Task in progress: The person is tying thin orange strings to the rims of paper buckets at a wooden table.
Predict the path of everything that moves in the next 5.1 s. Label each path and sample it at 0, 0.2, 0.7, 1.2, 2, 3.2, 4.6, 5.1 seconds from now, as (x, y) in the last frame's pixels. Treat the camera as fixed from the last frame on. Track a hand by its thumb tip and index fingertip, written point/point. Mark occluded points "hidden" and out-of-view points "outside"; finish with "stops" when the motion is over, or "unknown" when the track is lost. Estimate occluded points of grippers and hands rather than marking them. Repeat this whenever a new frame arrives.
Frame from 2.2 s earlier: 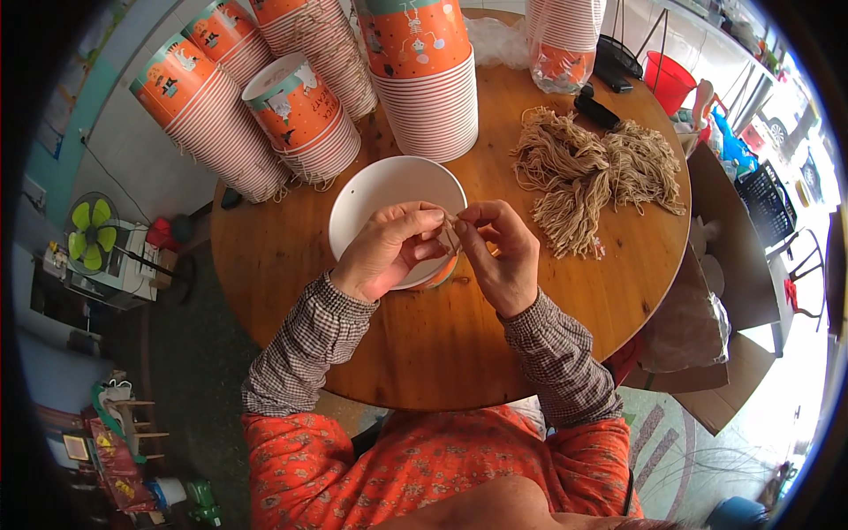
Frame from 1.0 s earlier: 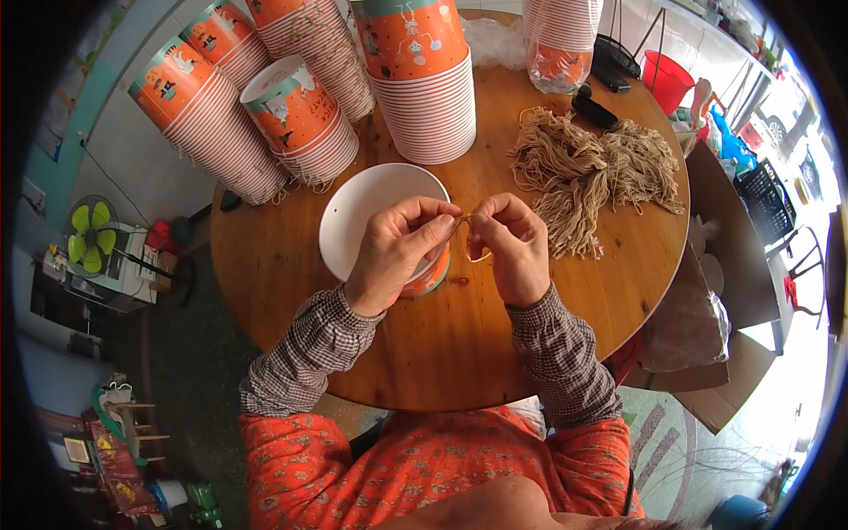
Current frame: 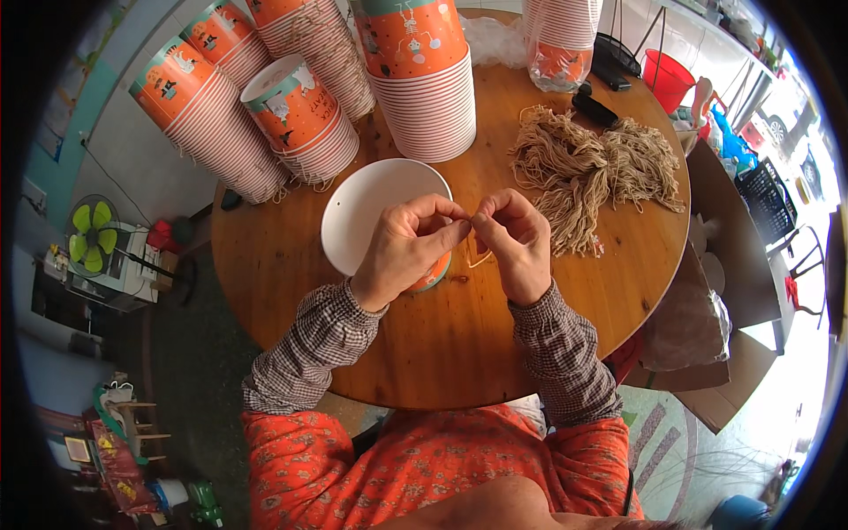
orange paper bucket with white inside: (388, 223) (391, 223) (391, 220) (393, 221) (391, 218) (389, 217) (360, 206) (371, 176)
thin tan-orange string: (469, 246) (481, 242) (474, 249) (470, 244) (472, 231) (481, 220) (472, 187) (488, 220)
left hand: (465, 225)/(465, 223) (463, 231)/(461, 226) (468, 226)/(466, 220) (452, 220)/(455, 220) (458, 230)/(451, 235) (440, 228)/(440, 227) (390, 289)/(400, 254) (406, 284)/(415, 283)
right hand: (479, 212)/(483, 218) (487, 208)/(491, 214) (480, 215)/(484, 220) (500, 197)/(488, 189) (478, 205)/(477, 208) (514, 213)/(518, 186) (527, 217)/(521, 204) (535, 190)/(529, 184)

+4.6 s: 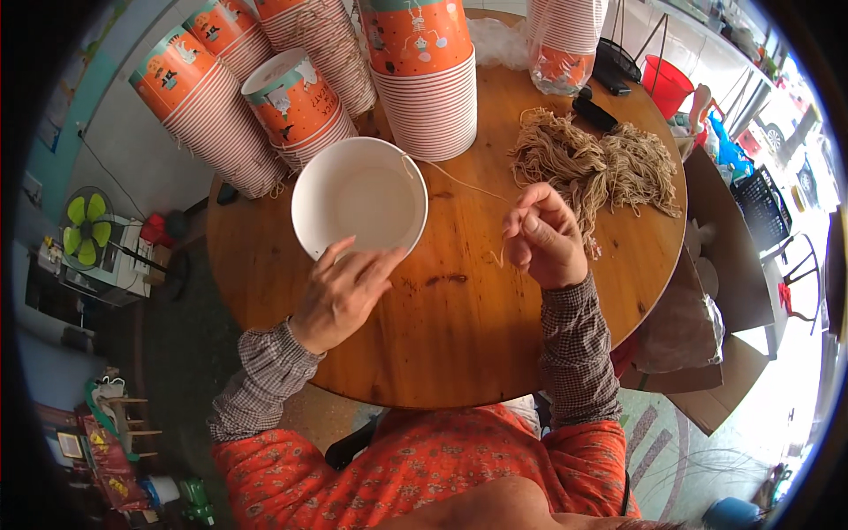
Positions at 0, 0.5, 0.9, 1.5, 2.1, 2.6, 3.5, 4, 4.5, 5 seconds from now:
orange paper bucket with white inside: (360, 203) (372, 173) (372, 173) (372, 173) (372, 173) (372, 173) (372, 173) (385, 169) (387, 183) (407, 175)
thin tan-orange string: (474, 187) (488, 219) (428, 220) (399, 239) (391, 237) (391, 241) (439, 231) (462, 222) (440, 228) (456, 288)
left hand: (388, 287)/(399, 252) (404, 283)/(413, 282) (449, 270)/(449, 239) (440, 251)/(449, 258) (400, 230)/(425, 258) (424, 248)/(423, 264) (479, 281)/(494, 253) (383, 200)/(401, 186) (445, 282)/(454, 266) (441, 227)/(446, 194)
right hand: (529, 217)/(522, 204) (536, 192)/(530, 185) (477, 223)/(469, 220) (480, 223)/(474, 215) (454, 242)/(456, 249) (449, 249)/(451, 251) (560, 189)/(557, 184) (577, 194)/(570, 188) (554, 214)/(546, 215) (479, 258)/(475, 254)

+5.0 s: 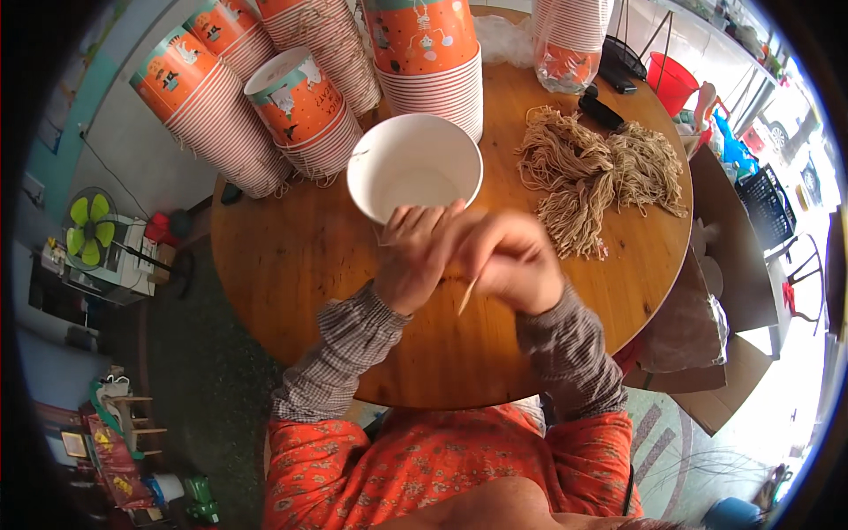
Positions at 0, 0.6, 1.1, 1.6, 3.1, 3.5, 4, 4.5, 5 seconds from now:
orange paper bucket with white inside: (415, 176) (383, 199) (394, 202) (396, 201) (389, 207) (394, 208) (400, 209) (415, 210) (417, 207)
thin tan-orange string: (466, 294) (418, 140) (428, 145) (430, 147) (440, 205) (465, 185) stops
left hand: (448, 228)/(454, 195) (407, 228)/(408, 209) (412, 237)/(414, 217) (421, 238)/(422, 218) (428, 199)/(431, 199) (430, 190)/(432, 193) (464, 201)/(465, 203) (462, 189)/(469, 198) (463, 190)/(470, 195)
right hand: (490, 264)/(485, 259) (458, 210)/(454, 202) (460, 206)/(455, 199) (452, 212)/(452, 205) (447, 221)/(449, 217) (482, 204)/(481, 194) (484, 206)/(478, 191) (503, 191)/(500, 181) (480, 204)/(483, 195)

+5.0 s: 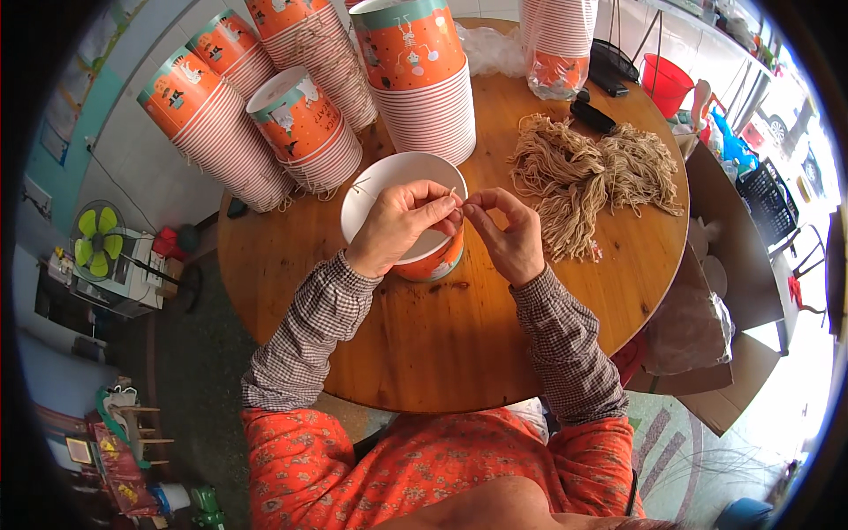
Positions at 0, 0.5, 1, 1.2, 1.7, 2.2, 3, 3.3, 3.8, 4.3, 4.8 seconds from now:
thin tan-orange string: (454, 196) (456, 200) (461, 204) (465, 202) (468, 205) (465, 207) stops
left hand: (449, 198)/(457, 203) (440, 198)/(446, 210) (464, 219)/(465, 213) (462, 214)/(464, 206) (458, 204)/(468, 207) (466, 214)/(469, 220) (455, 205)/(458, 213) (452, 205)/(453, 213) (456, 206)/(458, 211) (452, 207)/(445, 205) (454, 212)/(452, 204)
right hand: (468, 211)/(470, 203) (487, 200)/(493, 193) (475, 215)/(477, 204) (475, 214)/(476, 205) (478, 210)/(481, 201) (476, 214)/(478, 203) (469, 219)/(475, 210) (467, 217)/(473, 206) (465, 221)/(474, 213) stops

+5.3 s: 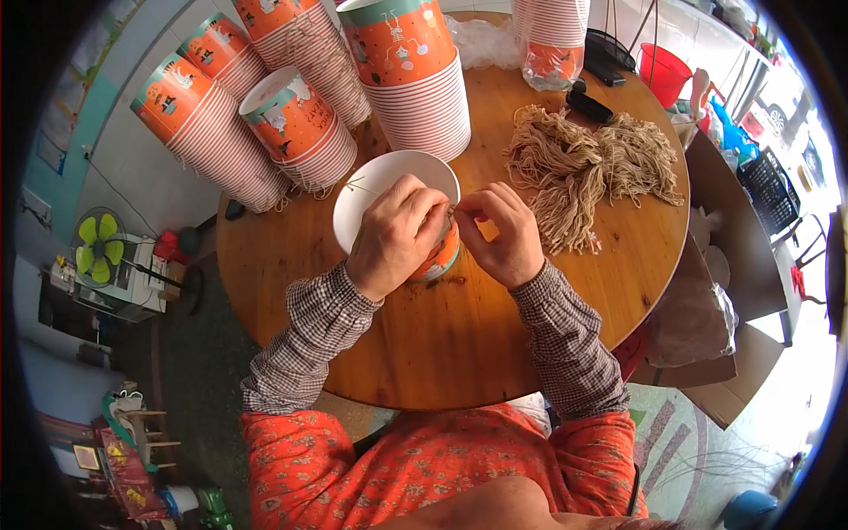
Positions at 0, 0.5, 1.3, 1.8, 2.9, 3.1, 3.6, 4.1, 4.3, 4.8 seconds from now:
orange paper bucket with white inside: (396, 215) (398, 215) (409, 216) (408, 216) (408, 217) (410, 220) (403, 222) (402, 235) stops
thin tan-orange string: (452, 208) (456, 206) (453, 199) (459, 201) (451, 214) (431, 206) (420, 220) stops
left hand: (440, 212)/(440, 202) (448, 214)/(447, 210) (448, 201)/(448, 208) (452, 204)/(455, 212) (448, 223)/(452, 214) (453, 232)/(461, 229) (453, 248)/(456, 248) (443, 265)/(441, 264) (433, 263)/(432, 263) (438, 257)/(435, 242)
right hand: (464, 216)/(467, 210) (468, 211)/(468, 204) (463, 210)/(465, 191) (470, 210)/(471, 204) (471, 202)/(465, 203) (472, 203)/(467, 205) (467, 212)/(463, 216) (462, 229)/(460, 224) stops

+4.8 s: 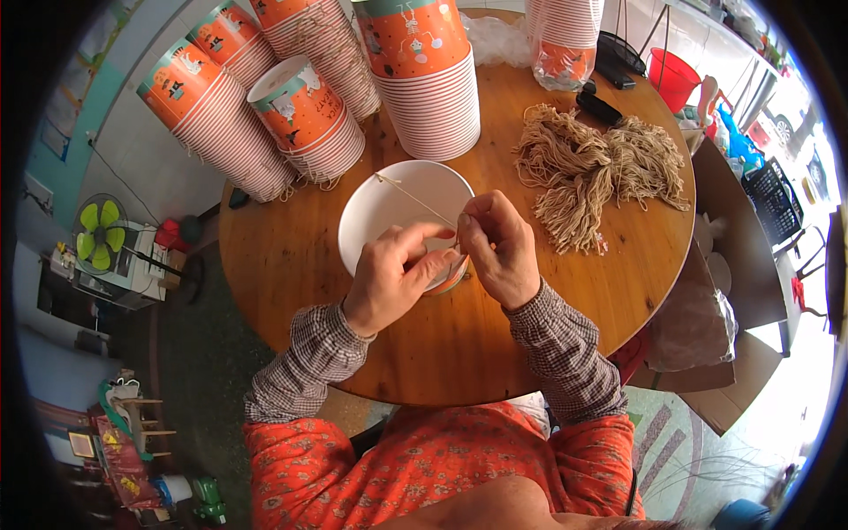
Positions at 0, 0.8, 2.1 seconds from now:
orange paper bucket with white inside: (407, 227) (441, 222) (343, 112)
thin tan-orange string: (431, 211) (505, 216) (271, 134)
left hand: (447, 251)/(444, 237) (447, 280)/(441, 277) (286, 154)/(283, 151)
right hand: (466, 223)/(468, 221) (534, 181)/(538, 168) (473, 251)/(471, 246)

